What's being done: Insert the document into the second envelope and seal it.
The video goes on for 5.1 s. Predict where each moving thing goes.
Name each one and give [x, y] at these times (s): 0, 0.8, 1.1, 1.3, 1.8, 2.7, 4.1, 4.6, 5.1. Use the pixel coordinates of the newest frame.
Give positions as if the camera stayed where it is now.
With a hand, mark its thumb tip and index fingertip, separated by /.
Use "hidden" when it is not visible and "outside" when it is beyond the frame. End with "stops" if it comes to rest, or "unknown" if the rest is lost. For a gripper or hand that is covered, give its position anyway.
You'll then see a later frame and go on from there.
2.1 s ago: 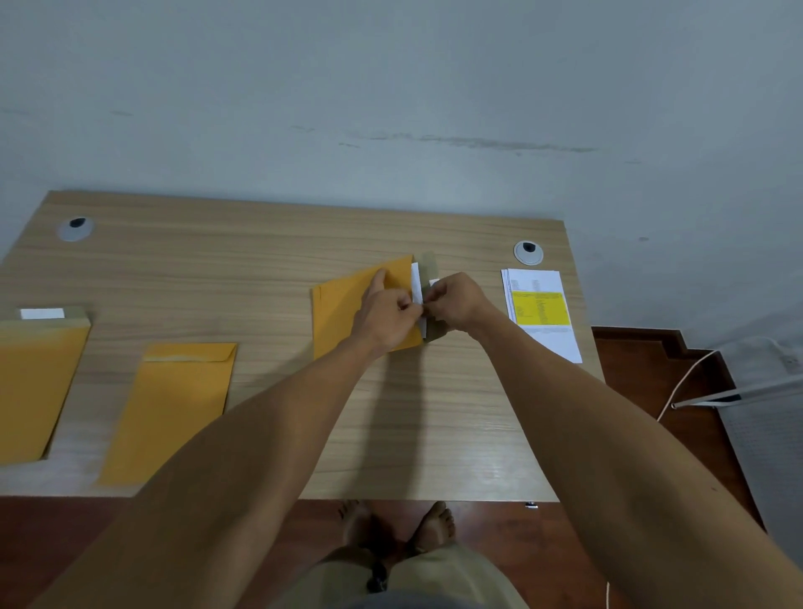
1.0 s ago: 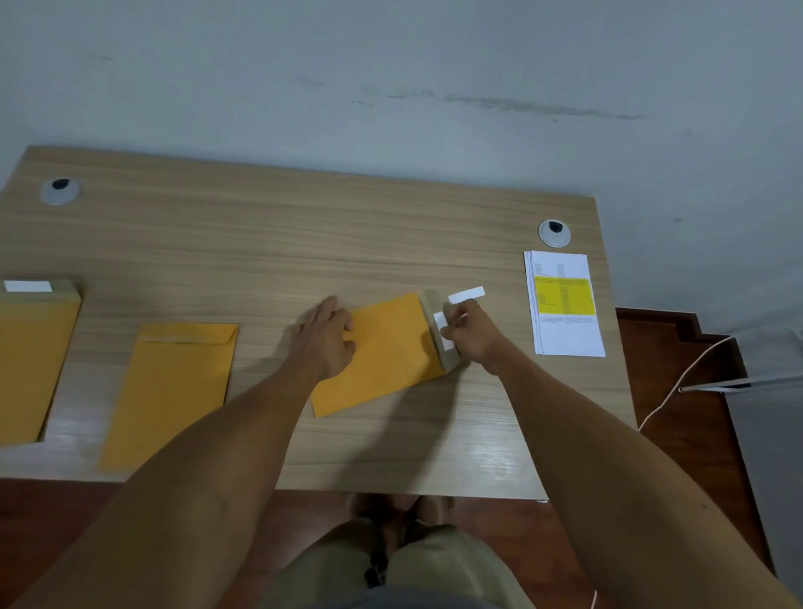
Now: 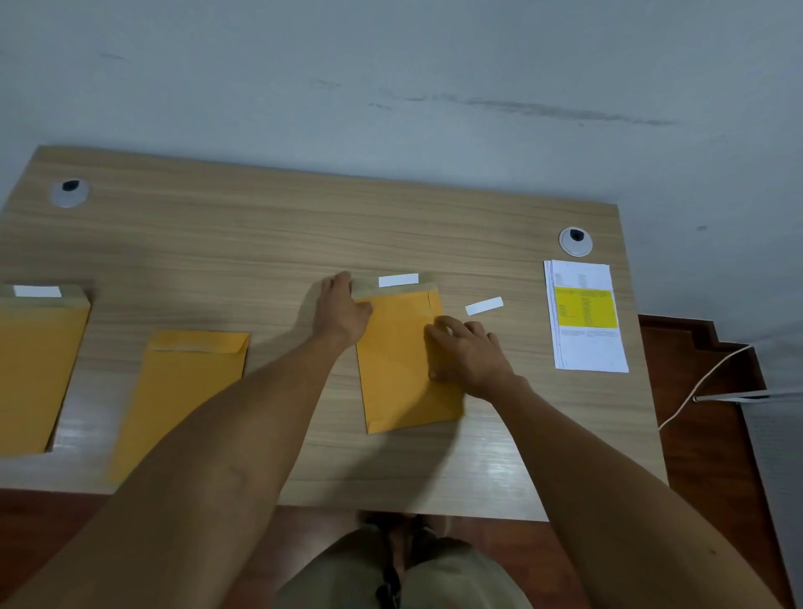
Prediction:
white adhesive backing strip: [398, 280] [398, 263] [399, 260] [402, 265] [482, 272] [497, 308] stops
left hand: [370, 305]/[351, 280] [387, 271]/[370, 259] [390, 266]/[399, 272] [392, 272]/[395, 276] [372, 285]/[375, 281] [369, 319]/[373, 290] [370, 329]/[380, 309] [384, 337]/[374, 306] [353, 366]/[357, 371]
right hand: [432, 374]/[431, 326] [392, 272]/[402, 259] [398, 263]/[401, 260] [409, 262]/[407, 265] [500, 276]/[493, 283] [436, 299]/[430, 260] [433, 319]/[420, 311] [440, 328]/[429, 311] [443, 355]/[450, 356]

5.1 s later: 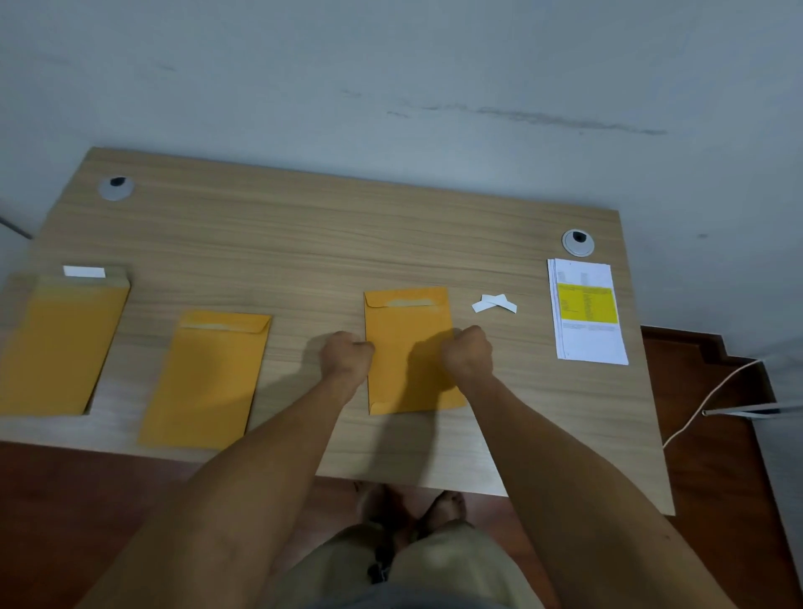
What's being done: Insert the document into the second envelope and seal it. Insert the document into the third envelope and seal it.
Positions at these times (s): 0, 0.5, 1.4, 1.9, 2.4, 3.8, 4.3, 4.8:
yellow paper envelope: [412, 350] [380, 358] [231, 375] [228, 378] stops
yellow paper envelope: [65, 342] [65, 342] [65, 342] [65, 342] [65, 342] [70, 345] [69, 327] [170, 302]
white adhesive backing strip: [84, 271] [84, 271] [84, 271] [84, 271] [84, 271] [78, 272] [83, 246] [193, 214]
left hand: [366, 347]/[369, 351] [334, 357]/[333, 343] [165, 377]/[172, 360] [166, 379]/[175, 365] [161, 373]/[168, 359] [5, 339]/[12, 328] [9, 318]/[21, 309] [123, 287]/[125, 274]
right hand: [450, 341]/[457, 343] [428, 361]/[428, 358] [284, 381]/[280, 370] [269, 389]/[275, 370] [273, 375]/[282, 366] [68, 343]/[76, 347] [89, 326]/[89, 330] [198, 299]/[200, 310]

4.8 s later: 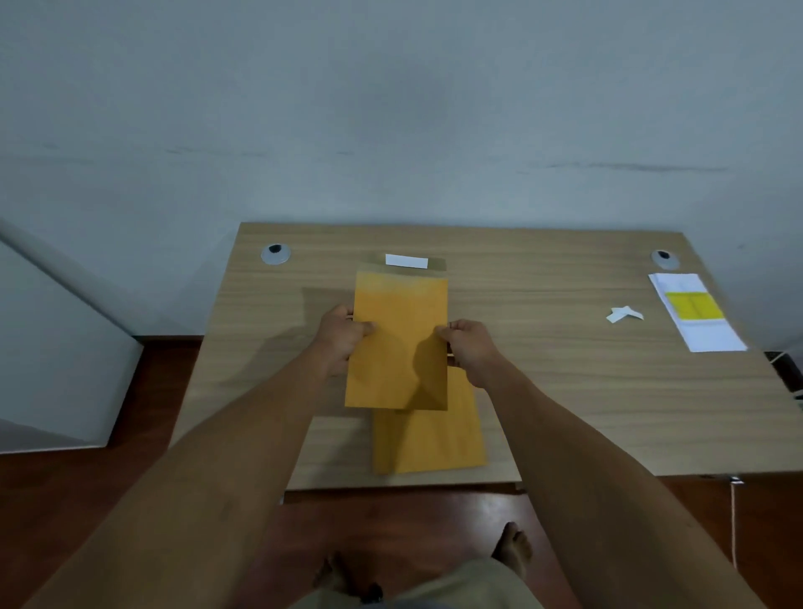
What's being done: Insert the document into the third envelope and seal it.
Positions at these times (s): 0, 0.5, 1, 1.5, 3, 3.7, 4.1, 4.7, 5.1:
yellow paper envelope: [399, 337] [566, 324] [588, 334] [572, 335] [554, 348] stops
white document with yellow highlighted block: [695, 310] [695, 310] [695, 310] [695, 310] [682, 313] [661, 322] stops
white adhesive backing strip: [406, 261] [562, 253] [604, 273] [619, 313] [605, 351] stops
left hand: [376, 324]/[370, 315] [547, 318]/[537, 309] [575, 318]/[569, 302] [552, 326]/[531, 295] [663, 312]/[644, 294] [689, 311]/[693, 309] [692, 317]/[684, 311] [682, 318]/[670, 311] [680, 320]/[669, 313]
right hand: [438, 329]/[444, 336] [606, 316]/[614, 321] [631, 294]/[638, 268] [625, 328]/[622, 330] [714, 321]/[704, 314] [730, 309]/[729, 313] [726, 311]/[721, 311] [720, 309]/[721, 308] [714, 304]/[714, 306]

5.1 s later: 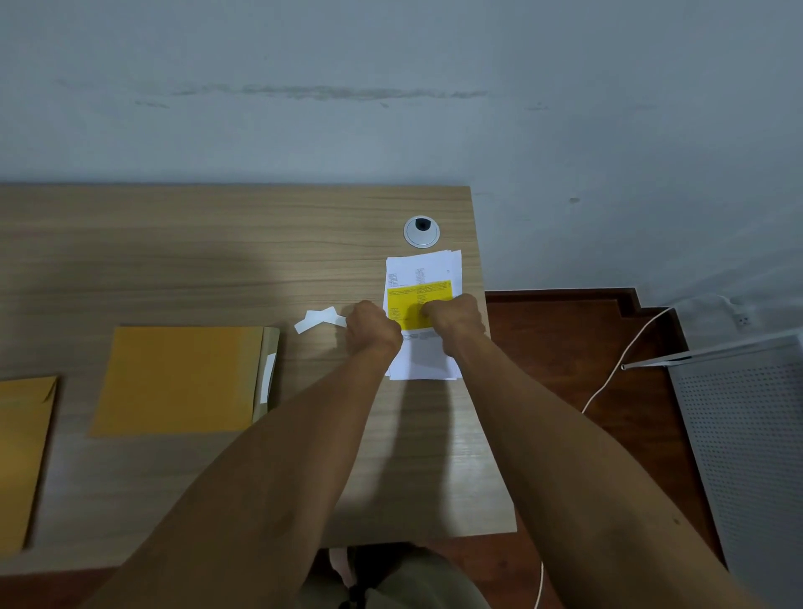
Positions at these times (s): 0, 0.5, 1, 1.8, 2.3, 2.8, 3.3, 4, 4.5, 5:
yellow paper envelope: [184, 379] [184, 379] [184, 379] [184, 379] [184, 379] [184, 379] [184, 379] [187, 371] [191, 366] [192, 363]
white document with yellow highlighted block: [422, 313] [417, 310] [415, 244] [400, 247] [355, 250] [256, 341] [220, 353] [305, 372] [302, 372] [294, 372]
left hand: [389, 327]/[383, 316] [389, 323]/[380, 316] [387, 255]/[390, 243] [376, 254]/[376, 250] [336, 256]/[342, 253] [253, 323]/[269, 310] [211, 318]/[206, 299] [266, 402]/[198, 356] [263, 407]/[206, 346] [251, 410]/[210, 354]
right hand: [422, 310]/[439, 308] [442, 315]/[435, 306] [428, 257]/[435, 241] [427, 258]/[426, 255] [388, 262]/[389, 266] [319, 275]/[336, 254] [303, 323]/[308, 331] [374, 349]/[371, 357] [368, 346]/[366, 353] [363, 353]/[358, 356]

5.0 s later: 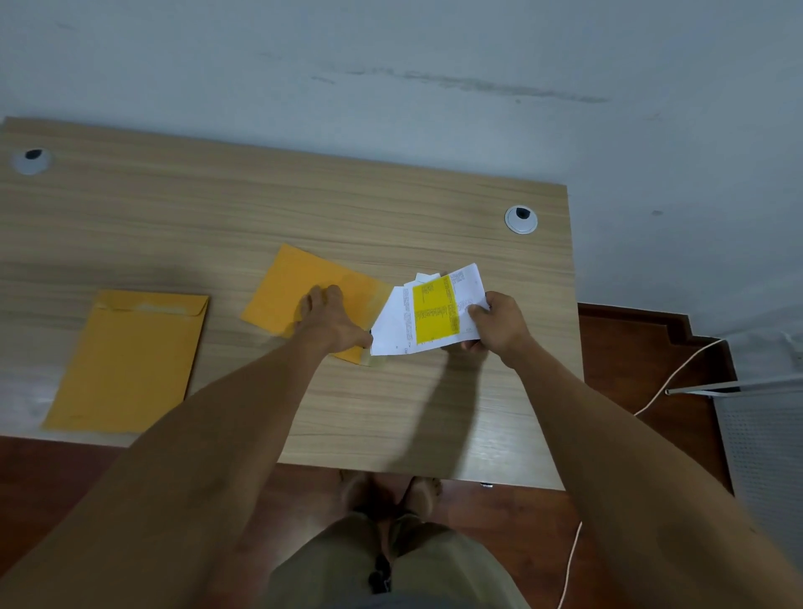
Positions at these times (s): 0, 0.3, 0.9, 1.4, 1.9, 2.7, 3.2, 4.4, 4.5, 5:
yellow paper envelope: [320, 301] [322, 301] [327, 302] [337, 308] [334, 295] [363, 291] [364, 314] [379, 391] stops
white document with yellow highlighted block: [429, 311] [422, 308] [426, 304] [406, 299] [404, 297] [409, 296] hidden hidden hidden hidden
white adhesive backing strip: hidden hidden hidden hidden hidden hidden [426, 327] [421, 320] [418, 316] [412, 312]
left hand: [371, 345]/[336, 295] [372, 333]/[351, 326] [379, 330]/[358, 319] [389, 319]/[377, 331] [386, 312]/[379, 318] [405, 307]/[391, 318] [344, 324]/[336, 303] [390, 302]/[393, 303] [386, 300]/[389, 302] [381, 301]/[384, 302]
right hand: [477, 310]/[470, 313] [471, 308]/[464, 316] [474, 306]/[470, 314] [444, 301]/[443, 309] [445, 317]/[442, 310] [411, 306]/[415, 310] [420, 325]/[415, 318] [429, 330]/[429, 327] [427, 319]/[424, 317] [415, 306]/[415, 308]

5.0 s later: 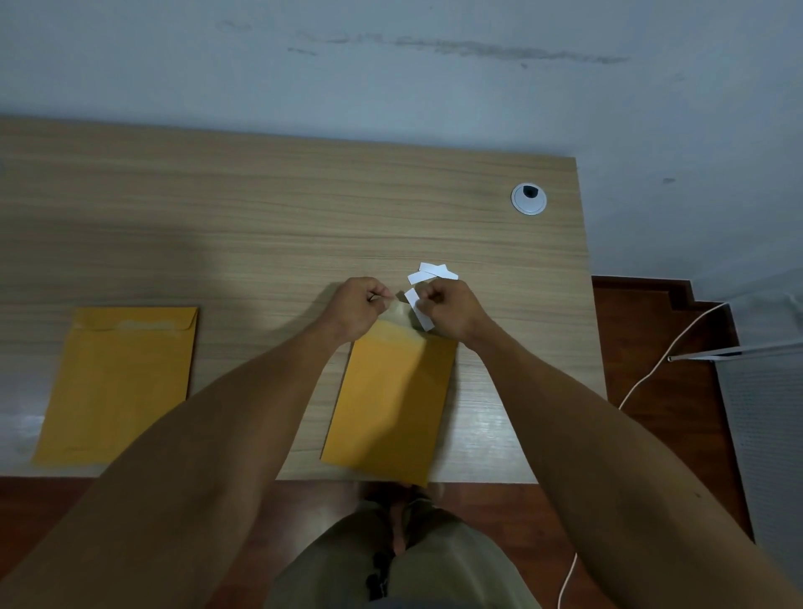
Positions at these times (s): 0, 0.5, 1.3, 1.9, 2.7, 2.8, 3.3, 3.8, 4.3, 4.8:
yellow paper envelope: [393, 394] [381, 385] [388, 363] [388, 369] [387, 369] [386, 370] [387, 369] [380, 376] [355, 377] [215, 386]
white adhesive backing strip: [419, 309] [462, 278] stops
left hand: [386, 301]/[390, 301] [355, 300]/[364, 293] [344, 304]/[357, 280] [342, 313]/[367, 302] [349, 333]/[362, 304] [350, 331]/[359, 305] [350, 333]/[341, 301] [334, 366]/[332, 361] [300, 376]/[300, 359] [150, 386]/[151, 369]
right hand: [423, 304]/[423, 307] [469, 283]/[463, 277] [421, 288]/[408, 281] [412, 317]/[394, 306] [420, 320]/[409, 307] [422, 318]/[413, 308] [424, 343]/[427, 315] [425, 363]/[424, 370] [405, 361]/[402, 363] [269, 367]/[273, 360]

